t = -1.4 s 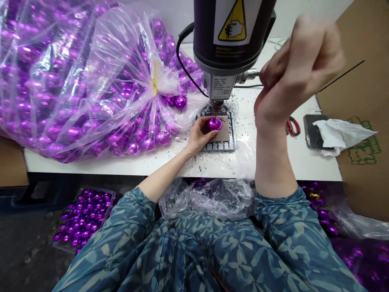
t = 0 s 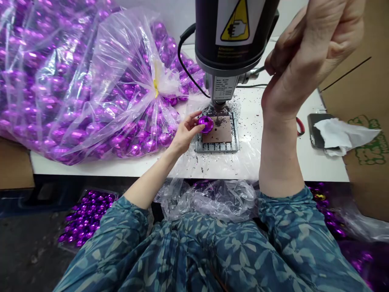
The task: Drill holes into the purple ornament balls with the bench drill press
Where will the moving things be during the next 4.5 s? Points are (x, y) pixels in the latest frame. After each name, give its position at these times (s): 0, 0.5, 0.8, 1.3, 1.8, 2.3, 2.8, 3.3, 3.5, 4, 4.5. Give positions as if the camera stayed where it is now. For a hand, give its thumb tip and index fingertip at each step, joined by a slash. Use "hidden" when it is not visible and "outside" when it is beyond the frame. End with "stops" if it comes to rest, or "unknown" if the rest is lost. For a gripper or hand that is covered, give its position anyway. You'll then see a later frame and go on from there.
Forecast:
drill press feed lever: (261, 69) (263, 70) (263, 71) (262, 72) (258, 79) (259, 85) (262, 69) stops
purple ornament ball: (206, 124) (213, 120) (216, 123) (219, 125) (219, 125) (219, 125) (208, 185) hidden hidden hidden hidden
purple ornament ball: hidden hidden hidden hidden hidden hidden hidden hidden hidden (177, 93) (197, 118)
left hand: (204, 125)/(202, 114) (214, 126)/(208, 115) (216, 130)/(210, 118) (222, 134)/(215, 120) (222, 134)/(214, 120) (222, 134)/(214, 120) (215, 188)/(212, 175) unknown
right hand: outside/(291, 0) outside/(291, 6) (329, 1)/(289, 12) (333, 13)/(283, 50) (300, 66)/(269, 102) (280, 91)/(266, 118) outside/(299, 35) outside/(301, 29) outside/(299, 30) outside/(297, 33) outside/(297, 26)

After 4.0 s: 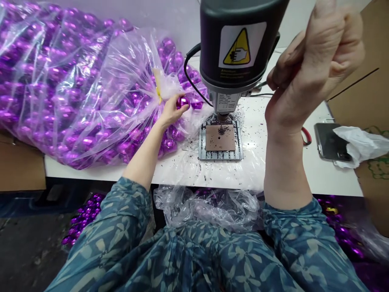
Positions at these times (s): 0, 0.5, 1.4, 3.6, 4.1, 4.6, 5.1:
purple ornament ball: (182, 102) (200, 127) (219, 133) (198, 192) hidden hidden hidden
purple ornament ball: hidden (197, 102) (197, 102) (197, 102) (197, 102) (193, 98) (206, 132)
left hand: (187, 107)/(185, 98) (195, 126)/(199, 116) (221, 141)/(217, 126) (198, 200)/(198, 189) (193, 107)/(192, 108) (194, 90)/(193, 90) (204, 131)/(203, 125)
right hand: (339, 0)/(297, 54) (347, 10)/(297, 48) (337, 18)/(292, 20) (314, 10)/(299, 28) (332, 1)/(300, 61) (334, 7)/(298, 62) (340, 11)/(294, 63)

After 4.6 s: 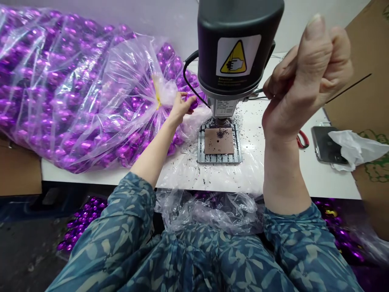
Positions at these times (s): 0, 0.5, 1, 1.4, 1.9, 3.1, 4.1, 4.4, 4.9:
drill press feed lever: (261, 91) (260, 94) (264, 95) (264, 96) (262, 96) (257, 101) (260, 95) stops
purple ornament ball: (192, 102) (205, 138) (214, 137) (219, 138) (221, 139) (220, 138) (213, 172) (195, 198) hidden
left hand: (193, 94)/(192, 94) (203, 135)/(202, 129) (213, 141)/(213, 128) (218, 144)/(215, 128) (223, 147)/(220, 131) (223, 147)/(219, 130) (220, 180)/(216, 167) (195, 196)/(196, 193) (194, 120)/(200, 121)
right hand: (323, 24)/(292, 72) (329, 28)/(289, 73) (327, 32)/(286, 77) (322, 31)/(281, 75) (324, 39)/(280, 74) (296, 97)/(271, 125) (318, 25)/(289, 66) (318, 29)/(291, 68) (328, 24)/(296, 72)

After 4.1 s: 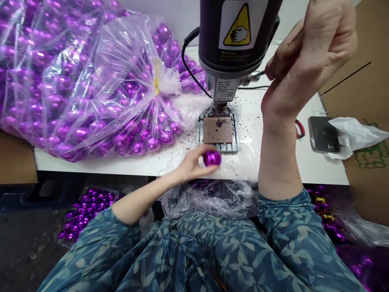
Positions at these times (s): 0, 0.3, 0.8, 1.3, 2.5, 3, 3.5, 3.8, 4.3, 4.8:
drill press feed lever: (262, 73) (261, 72) (261, 69) (264, 67) (264, 72) (265, 72) (264, 72) (261, 76) (259, 83) (258, 85)
purple ornament ball: (212, 158) (194, 186) hidden hidden hidden hidden hidden hidden hidden hidden
purple ornament ball: hidden hidden hidden hidden (205, 121) (213, 121) (218, 125) stops
left hand: (218, 167)/(215, 155) (193, 184)/(195, 182) (193, 107)/(199, 109) (176, 116)/(177, 111) (206, 122)/(204, 116) (215, 125)/(212, 117) (221, 134)/(216, 121) stops
right hand: outside/(293, 42) outside/(296, 43) outside/(300, 47) outside/(298, 52) outside/(293, 52) outside/(282, 47) outside/(283, 51) (328, 37)/(285, 87) (283, 83)/(274, 110) (280, 89)/(271, 113)

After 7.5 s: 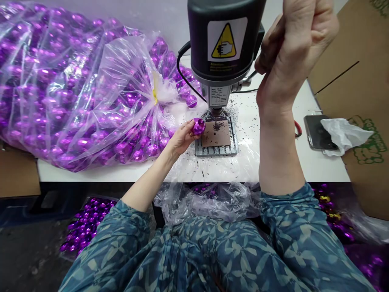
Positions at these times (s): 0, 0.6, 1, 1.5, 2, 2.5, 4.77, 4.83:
drill press feed lever: (253, 74) (253, 75) (253, 74) (253, 75) (248, 85) (249, 88) (252, 73) (251, 73)
purple ornament ball: (198, 127) (205, 123) (212, 127) (216, 129) (216, 129) (216, 129) hidden hidden
left hand: (194, 119)/(198, 121) (206, 123)/(204, 116) (214, 129)/(211, 120) (218, 136)/(214, 123) (219, 136)/(214, 123) (219, 136)/(215, 123) (196, 101)/(194, 94) (193, 95)/(191, 90)
right hand: outside/(286, 23) outside/(289, 28) outside/(287, 20) outside/(287, 34) (288, 65)/(271, 99) (266, 94)/(261, 115) outside/(287, 35) outside/(288, 35)

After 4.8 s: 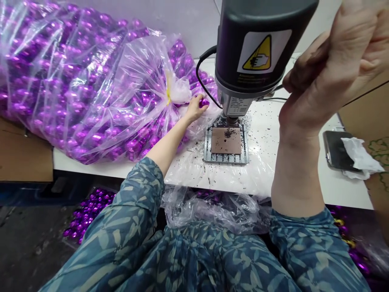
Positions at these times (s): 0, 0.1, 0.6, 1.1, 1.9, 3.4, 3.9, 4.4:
drill press feed lever: (280, 87) (280, 87) (280, 89) (281, 91) (275, 98) (277, 91) (277, 90) (280, 88)
purple ornament ball: (204, 102) (202, 100) (211, 132) (224, 134) (227, 137) (209, 205) hidden hidden
left hand: (209, 105)/(207, 98) (206, 99)/(205, 94) (215, 131)/(210, 127) (226, 139)/(223, 126) (229, 144)/(226, 129) (214, 207)/(217, 194) (204, 179)/(211, 184) (196, 106)/(201, 93)
right hand: outside/(330, 50) outside/(331, 51) (362, 3)/(327, 48) (372, 4)/(320, 46) (331, 58)/(304, 105) (347, 20)/(319, 78) (351, 20)/(320, 69) (351, 26)/(322, 75)

